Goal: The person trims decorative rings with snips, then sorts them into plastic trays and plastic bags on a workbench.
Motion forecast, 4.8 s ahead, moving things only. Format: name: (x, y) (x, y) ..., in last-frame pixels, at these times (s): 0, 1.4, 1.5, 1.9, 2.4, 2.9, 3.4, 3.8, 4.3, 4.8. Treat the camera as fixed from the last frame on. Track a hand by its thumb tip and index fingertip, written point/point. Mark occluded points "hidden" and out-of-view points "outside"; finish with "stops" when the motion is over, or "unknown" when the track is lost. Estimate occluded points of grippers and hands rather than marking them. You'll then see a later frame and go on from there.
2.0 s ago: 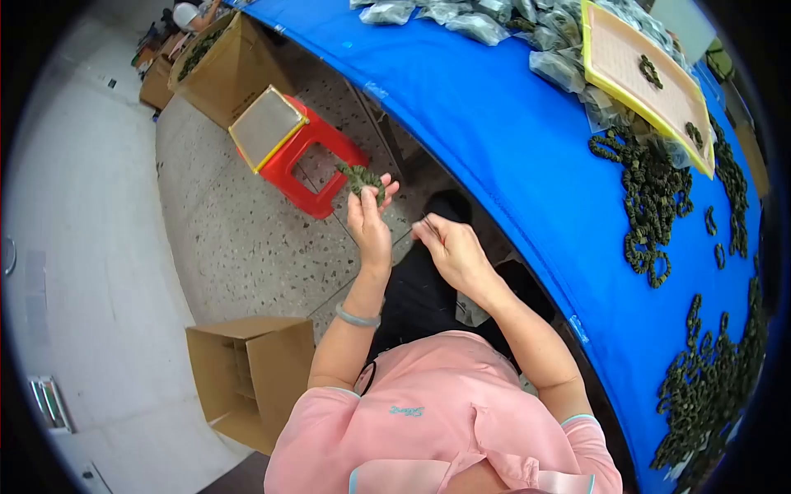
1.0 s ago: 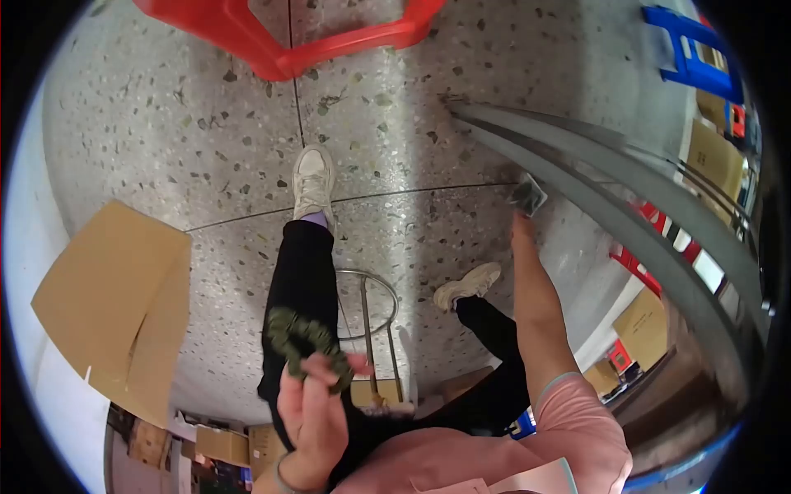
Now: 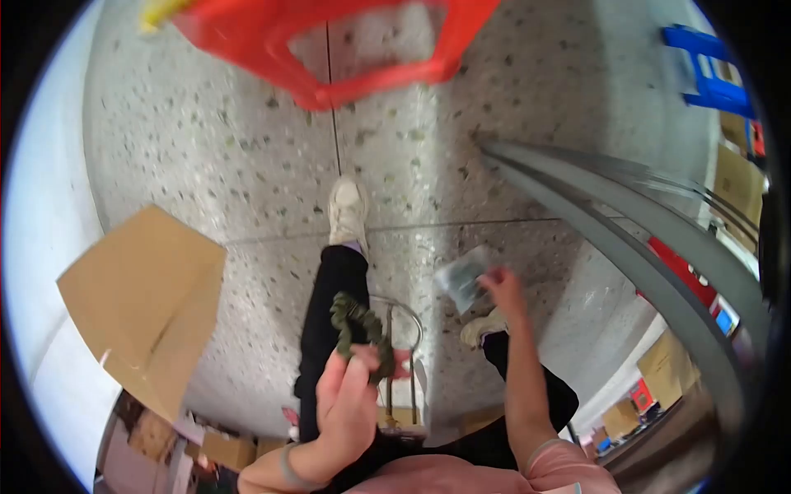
green fabric scrunchie ring: (361, 336) outside outside (446, 463) hidden hidden hidden hidden hidden outside
left hand: (359, 360)/(370, 359) outside outside (456, 464)/(455, 457) (408, 407)/(401, 409) (671, 455)/(661, 458) (630, 445)/(625, 440) (617, 454)/(621, 445) (587, 471)/(594, 465) outside
right hand: (484, 277)/(485, 277) outside outside outside (411, 443)/(403, 435) (472, 456)/(466, 449) (418, 448)/(411, 443) (424, 447)/(419, 442) outside outside

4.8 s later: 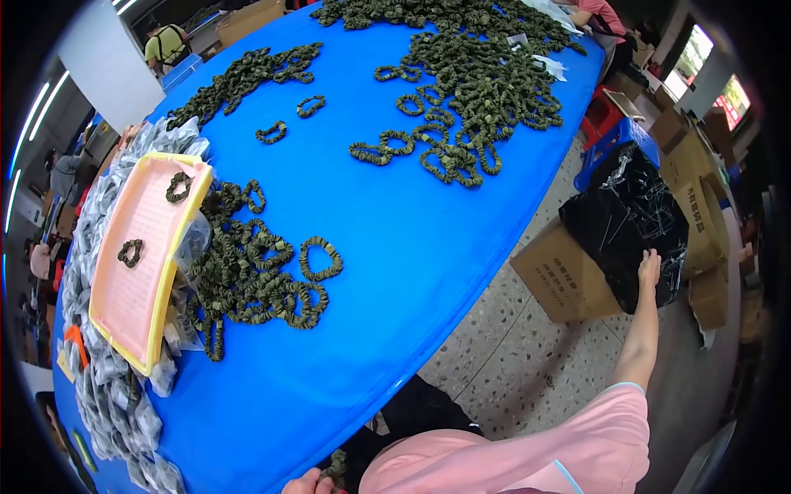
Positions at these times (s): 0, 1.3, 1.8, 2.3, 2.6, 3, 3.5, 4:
green fabric scrunchie ring: (335, 467) (279, 417) (278, 420) (275, 422) (269, 429) (286, 432) (298, 438) (287, 432)
red-handled snips: hidden hidden hidden (326, 265) (294, 369) (315, 420) (311, 416) (299, 418)
cardboard box with black liner: (608, 241) (556, 348) stops
left hand: (334, 483)/(334, 486) (284, 433)/(294, 430) (283, 431)/(291, 426) (278, 434)/(286, 429) (268, 438)/(279, 435) (280, 439)/(288, 434) (301, 452)/(306, 443) (302, 447)/(289, 441)
right hand: (646, 253)/(649, 252) (425, 364)/(438, 361) (606, 315)/(605, 314) (314, 278)/(321, 250) (282, 381)/(277, 361) (300, 426)/(301, 429) (297, 428)/(301, 430) (284, 430)/(287, 430)

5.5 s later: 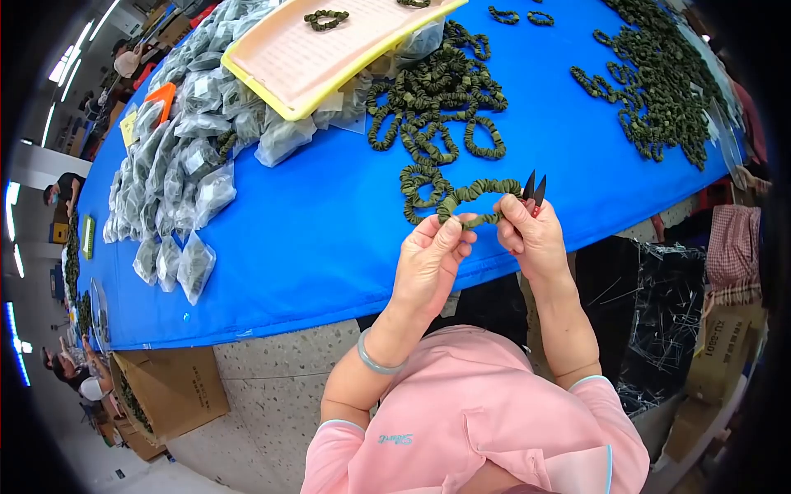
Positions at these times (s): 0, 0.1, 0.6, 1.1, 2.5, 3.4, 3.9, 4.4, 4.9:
green fabric scrunchie ring: (480, 204) (475, 204) (469, 205) (420, 93) (223, 240) stops
red-handled snips: (533, 195) (528, 197) (514, 199) (539, 195) (558, 153) (549, 148) (548, 144) (492, 172) (405, 218)
yellow plastic tray with pink lining: (334, 43) (334, 43) (334, 43) (334, 43) (334, 43) (244, 44) (150, 345) (242, 280) (277, 297)
left hand: (449, 222)/(455, 215) (446, 220)/(456, 215) (442, 220)/(453, 219) (405, 97)/(394, 92) (346, 10)/(345, 0) (248, 111)/(246, 115) (182, 390)/(180, 390) (245, 371)/(242, 360) (277, 384)/(279, 374)
right hand: (507, 198)/(493, 207) (508, 193)/(493, 205) (505, 191)/(489, 204) (516, 193)/(504, 196) (537, 150)/(533, 150) (532, 144)/(527, 146) (530, 138)/(525, 139) (456, 173)/(452, 168) (397, 233)/(387, 195)

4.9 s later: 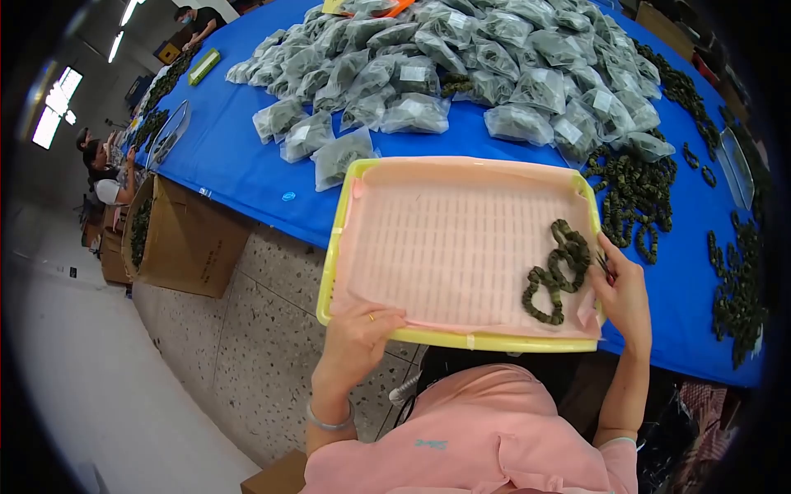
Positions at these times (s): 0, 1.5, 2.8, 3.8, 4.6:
red-handled snips: (606, 267) (623, 276) (642, 310) (617, 314) (637, 305)
yellow plastic tray with pink lining: (463, 252) (365, 158) stops
green fabric scrunchie ring: hidden (606, 251) (592, 303) hidden (592, 298)
left hand: (388, 330)/(402, 322) (562, 254)/(574, 221) (598, 290)/(602, 285) unknown
right hand: (596, 274)/(600, 241) (611, 275)/(617, 269) (628, 318)/(639, 299) (611, 322)/(620, 304) (626, 306)/(628, 300)

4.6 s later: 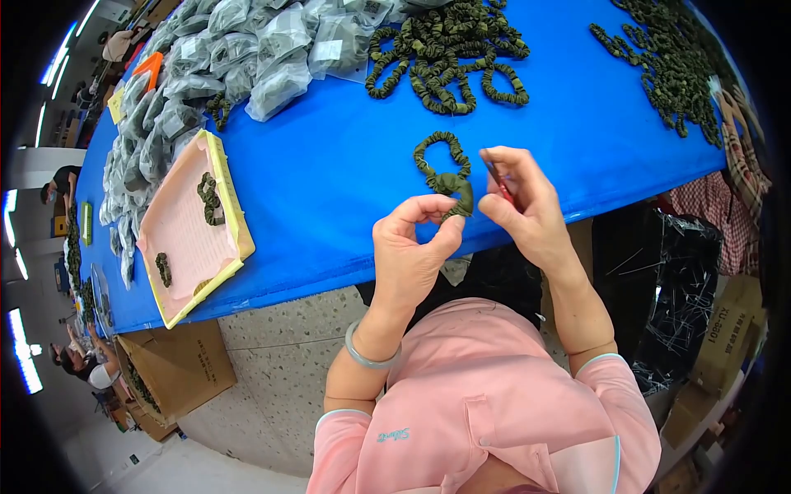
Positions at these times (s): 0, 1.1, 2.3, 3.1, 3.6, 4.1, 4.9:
red-handled snips: (499, 182) (504, 194) hidden (515, 174) (498, 206) (519, 194) (515, 188)
green fabric scrunchie ring: (452, 200) (466, 198) (588, 105) stops
green fabric scrunchie ring: (441, 158) (441, 158) (454, 159) (455, 186) (445, 184) (480, 234) (490, 231)
left hand: (459, 225)/(454, 208) (488, 218)/(491, 199) (458, 191)/(448, 170) (460, 214)/(467, 200) (450, 209)/(453, 195) (463, 220)/(471, 206) (470, 237)/(467, 205)
right hand: (480, 195)/(483, 184) (491, 201)/(495, 186) (589, 136)/(586, 127) (498, 189)/(499, 191) (492, 223)/(491, 188) (495, 208)/(488, 189) (496, 209)/(495, 179)

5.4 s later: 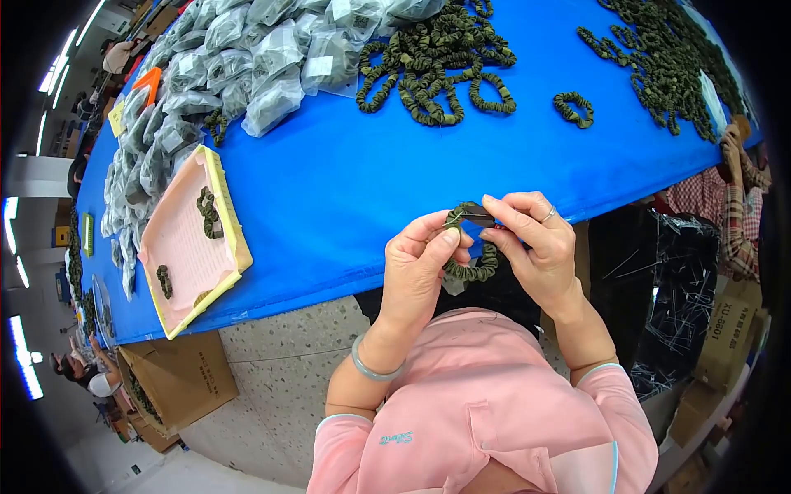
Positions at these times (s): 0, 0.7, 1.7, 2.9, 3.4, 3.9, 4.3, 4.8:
red-handled snips: (482, 217) (490, 214) (522, 208) (489, 183) (519, 168) (520, 192) (507, 199) hidden
green fabric scrunchie ring: (470, 242) (471, 239) (478, 217) (570, 86) stops
green fabric scrunchie ring: (439, 105) (439, 105) (439, 105) (475, 186) (488, 205) (456, 211) (469, 211) (472, 210)
left hand: (450, 235)/(454, 210) (455, 237)/(456, 210) (472, 228)/(474, 201) (471, 203)/(469, 182) (475, 212)/(476, 194) (454, 200)/(458, 184) (481, 215)/(479, 201) (484, 213)/(483, 199)
right hand: (490, 230)/(485, 203) (491, 228)/(489, 198) (497, 216)/(494, 192) (494, 202)/(495, 172) (490, 202)/(484, 188) (491, 202)/(497, 176) (487, 211)/(495, 205) unknown

